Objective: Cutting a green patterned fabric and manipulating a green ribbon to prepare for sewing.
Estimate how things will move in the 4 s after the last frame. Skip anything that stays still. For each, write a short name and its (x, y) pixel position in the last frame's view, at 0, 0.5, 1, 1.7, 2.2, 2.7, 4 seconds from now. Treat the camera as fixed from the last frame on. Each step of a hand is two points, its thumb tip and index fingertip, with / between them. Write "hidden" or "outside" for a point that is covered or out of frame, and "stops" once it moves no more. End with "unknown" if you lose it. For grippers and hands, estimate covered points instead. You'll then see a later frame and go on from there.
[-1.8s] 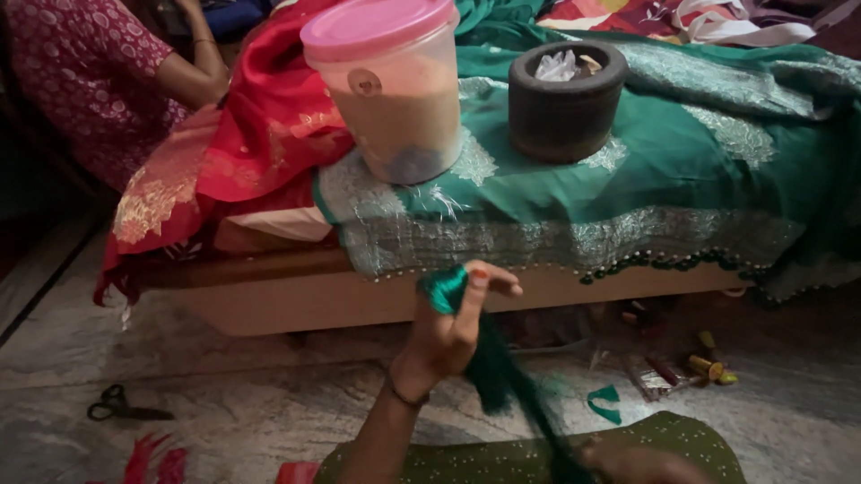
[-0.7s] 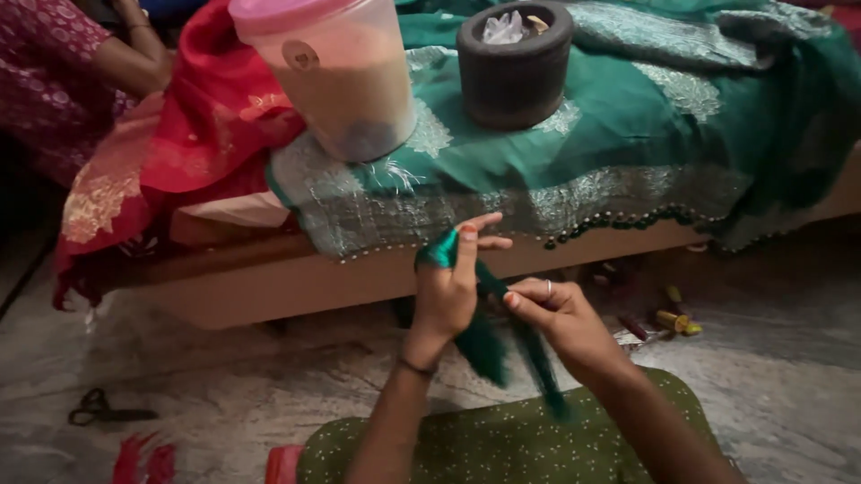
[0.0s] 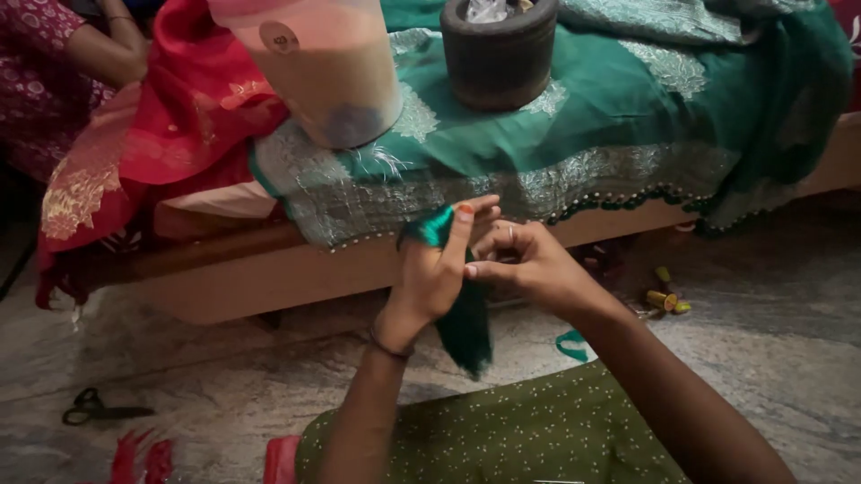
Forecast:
thick green silk thread bundle: (451, 269) (446, 267) (438, 272) (444, 268) (449, 276) (463, 268) (466, 288)
left hand: (466, 209)/(491, 198) (449, 202)/(485, 206) (444, 205)/(478, 207) (456, 208)/(481, 212) (424, 203)/(469, 202) (502, 236)/(516, 222) (481, 254)/(495, 248)
right hand: (473, 273)/(474, 269) (481, 279)/(473, 276) (474, 282)/(466, 272) (476, 268)/(473, 271) (539, 362)/(529, 370) (537, 302)/(526, 279) (586, 333)/(575, 315)

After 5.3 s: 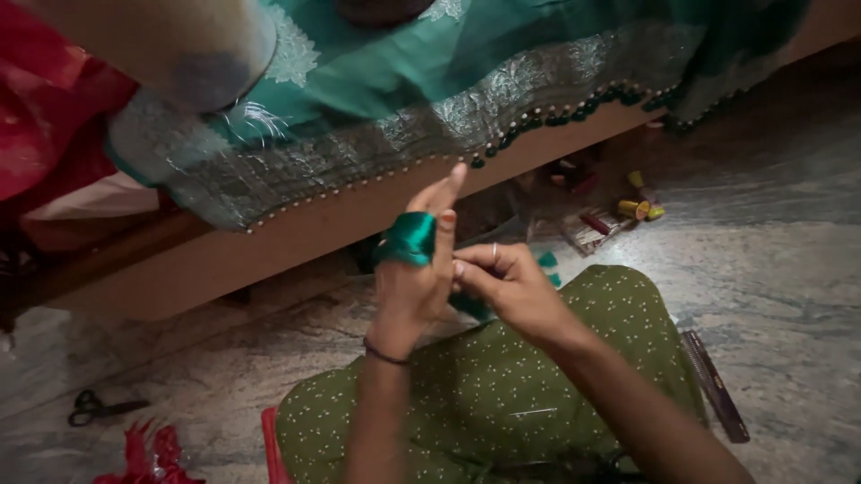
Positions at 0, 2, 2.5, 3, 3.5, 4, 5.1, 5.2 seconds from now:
thick green silk thread bundle: (414, 245) hidden hidden (402, 347) (432, 297) (419, 257) (422, 244) (422, 239)
thin folded green silk thread strand: hidden hidden outside (846, 344) (840, 365) stops

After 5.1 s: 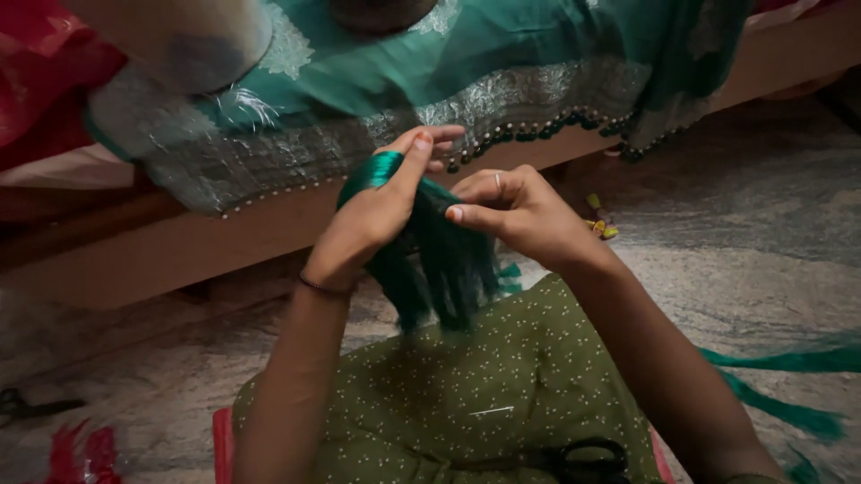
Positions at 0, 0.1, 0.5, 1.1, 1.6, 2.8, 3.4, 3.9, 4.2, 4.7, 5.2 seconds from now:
thick green silk thread bundle: (420, 229) (419, 224) (417, 223) (426, 232) (426, 236) (367, 283) (363, 272) (348, 281) (367, 284) (378, 255) (372, 239)
left hand: (428, 136)/(461, 134) (426, 135)/(459, 134) (423, 134)/(452, 137) (417, 145)/(446, 164) (421, 150)/(444, 162) (398, 209)/(409, 222) (415, 210)/(416, 212) (288, 187)/(319, 193) (340, 202)/(354, 204) (421, 184)/(447, 154) (399, 149)/(439, 132)
right hand: (454, 217)/(446, 214) (456, 216)/(447, 211) (458, 214)/(450, 200) (465, 219)/(455, 206) (467, 219)/(459, 204) (549, 385)/(514, 379) (416, 286)/(402, 292) (486, 312)/(485, 321) (525, 315)/(519, 311) (416, 249)/(410, 234) (418, 224)/(410, 204)

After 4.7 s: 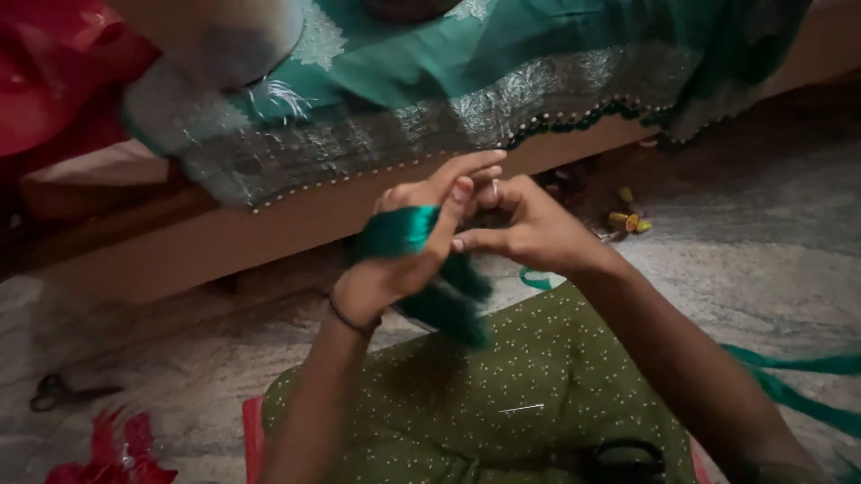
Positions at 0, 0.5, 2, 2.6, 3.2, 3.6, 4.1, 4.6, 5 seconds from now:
thick green silk thread bundle: (420, 253) (418, 237) (401, 242) (403, 241) (408, 244) (397, 239) (399, 232) (400, 245) (384, 235)
left hand: (471, 180)/(496, 148) (455, 144)/(491, 124) (400, 157)/(434, 162) (403, 153)/(440, 167) (389, 153)/(415, 158) (398, 153)/(428, 161) (461, 188)/(470, 178) (386, 161)/(403, 155) (385, 164)/(403, 155)
right hand: (457, 247)/(450, 231) (464, 221)/(455, 201) (440, 243)/(442, 244) (435, 237)/(431, 236) (456, 236)/(454, 243) (543, 342)/(524, 332) (495, 245)/(492, 219) (449, 245)/(435, 255) (475, 236)/(461, 227)

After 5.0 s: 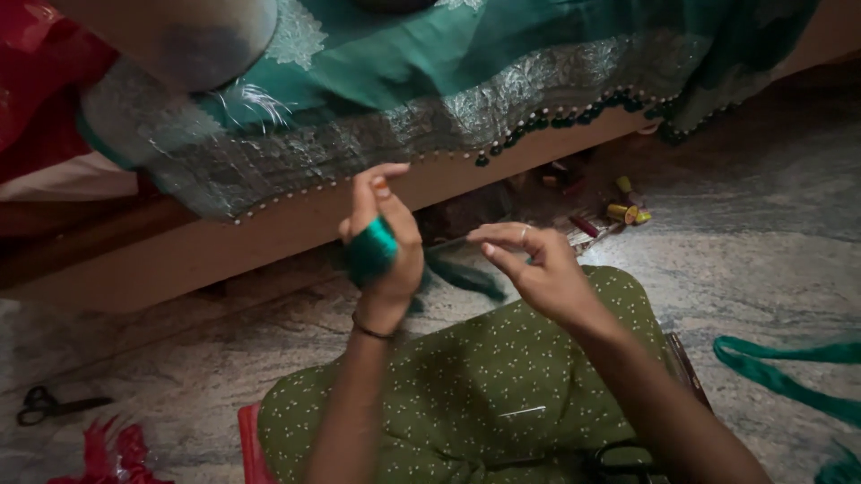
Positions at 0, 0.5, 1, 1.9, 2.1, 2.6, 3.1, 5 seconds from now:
thick green silk thread bundle: (381, 258) (391, 269) (402, 264) (501, 357) (499, 351) (483, 347) (476, 347) (618, 383)
left hand: (380, 181)/(399, 169) (378, 187)/(400, 191) (384, 195)/(412, 203) (470, 318)/(483, 321) (462, 317)/(478, 321) (432, 313)/(449, 305) (373, 233)/(402, 196) (544, 410)/(589, 441)
right hand: (481, 253)/(465, 243) (442, 273)/(429, 285) (457, 278)/(451, 300) (614, 182)/(618, 178) (645, 152)/(644, 159) (607, 202)/(612, 205) (583, 214)/(587, 228) (717, 175)/(721, 209)

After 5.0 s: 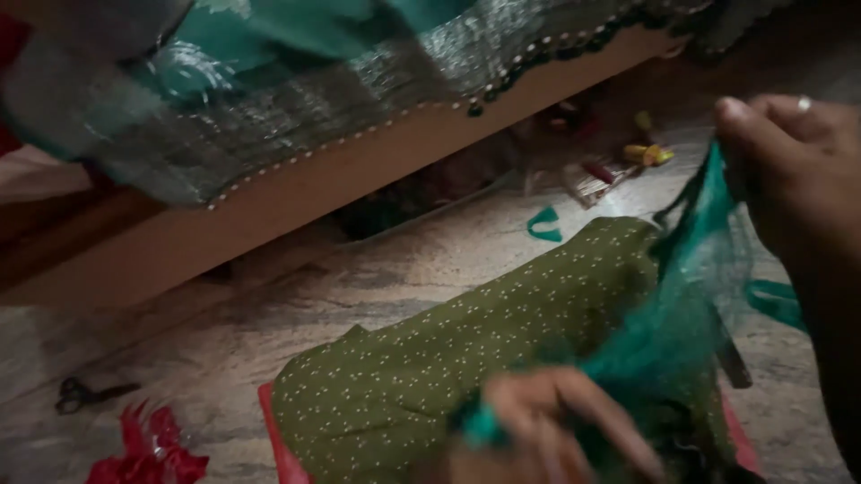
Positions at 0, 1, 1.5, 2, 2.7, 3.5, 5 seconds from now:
thick green silk thread bundle: (619, 370) (608, 335) (615, 341) (595, 338) (585, 323) (584, 323) (591, 327)
left hand: (533, 407)/(587, 439) (525, 292)/(534, 302) (536, 314)/(544, 326) (509, 308)/(517, 318) (518, 321)/(523, 329) (586, 269)/(565, 283) (588, 263)/(572, 281)
right hand: (729, 109)/(736, 150) (811, 120)/(826, 157) (855, 126)/(845, 135) (788, 148)/(786, 185) (780, 215)/(776, 241) (611, 295)/(610, 297) (616, 268)/(625, 261)

